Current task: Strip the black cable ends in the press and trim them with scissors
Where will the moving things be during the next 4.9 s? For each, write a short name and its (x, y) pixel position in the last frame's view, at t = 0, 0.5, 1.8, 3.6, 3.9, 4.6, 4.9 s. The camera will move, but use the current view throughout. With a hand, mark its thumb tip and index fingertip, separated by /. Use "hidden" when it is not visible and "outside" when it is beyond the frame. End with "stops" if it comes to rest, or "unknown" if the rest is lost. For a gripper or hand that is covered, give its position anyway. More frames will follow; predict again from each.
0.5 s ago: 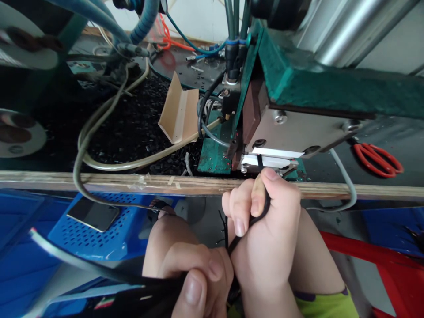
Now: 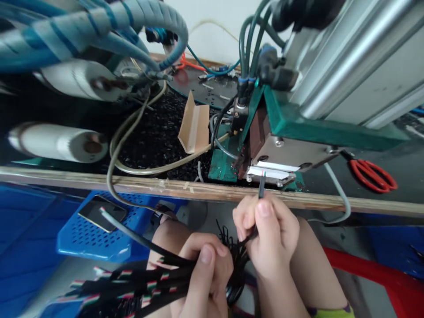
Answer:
bundle of black cables: (174, 283) (167, 290) (186, 265) hidden hidden (182, 272) (172, 280)
single black cable: (260, 212) (247, 235) (266, 208) (268, 216) (266, 209) (264, 209) (263, 206)
left hand: (205, 238)/(227, 256) (205, 242)/(225, 245) (211, 239)/(226, 252) unknown
right hand: (256, 197)/(246, 232) (240, 244)/(238, 278) (263, 174)/(258, 221) (264, 185)/(255, 228) (264, 175)/(257, 217) (266, 176)/(255, 218) (259, 203)/(243, 228)

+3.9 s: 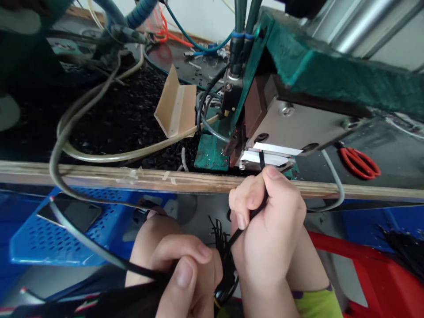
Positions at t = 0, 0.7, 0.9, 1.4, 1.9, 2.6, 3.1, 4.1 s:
bundle of black cables: hidden (152, 293) (138, 304) (133, 313) outside outside outside outside
single black cable: (262, 201) (260, 202) (258, 199) (251, 210) (208, 299) outside outside outside
red-handled scissors: (356, 161) (356, 161) (356, 161) (356, 161) (356, 161) (356, 161) (382, 158) outside
right hand: (260, 162)/(251, 212) (262, 162)/(249, 213) (254, 195)/(234, 225) (241, 219)/(233, 249) (206, 317)/outside (372, 176)/(345, 177) (370, 164)/(396, 177) outside

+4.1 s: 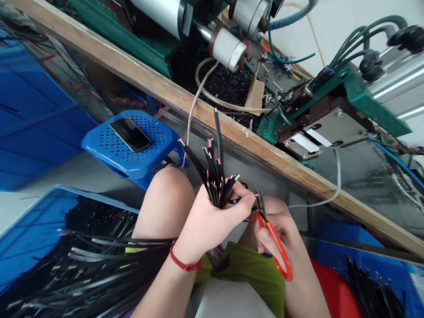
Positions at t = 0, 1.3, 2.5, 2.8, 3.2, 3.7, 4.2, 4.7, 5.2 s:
bundle of black cables: (219, 196) (220, 196) (207, 191) (211, 189) (204, 190) (212, 212) outside outside hidden
single black cable: (254, 198) (254, 198) (246, 183) (246, 187) (257, 189) (276, 208) hidden hidden hidden
red-handled scissors: (269, 233) (268, 233) (350, 184) stops
left hand: (253, 195)/(248, 209) (252, 194)/(247, 207) (247, 182)/(247, 183) (253, 183)/(246, 180) (241, 177)/(238, 178) (251, 186)/(238, 205) outside/(248, 287) unknown

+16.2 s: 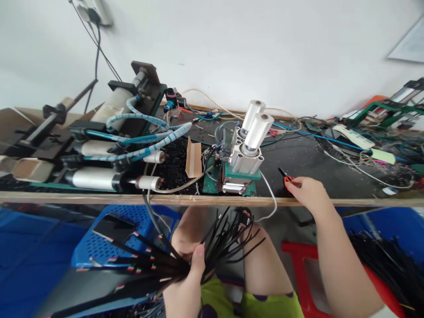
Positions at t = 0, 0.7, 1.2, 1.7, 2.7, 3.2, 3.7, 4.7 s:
bundle of black cables: (187, 267) outside outside outside outside outside outside outside
red-handled scissors: (288, 180) (288, 180) (335, 237) outside outside outside outside outside
left hand: (198, 242)/(196, 257) (184, 294)/(193, 276) (231, 312)/(241, 311) outside outside outside outside outside
right hand: (287, 184)/(287, 188) (286, 178)/(291, 180) (319, 235)/(310, 239) outside outside outside outside outside

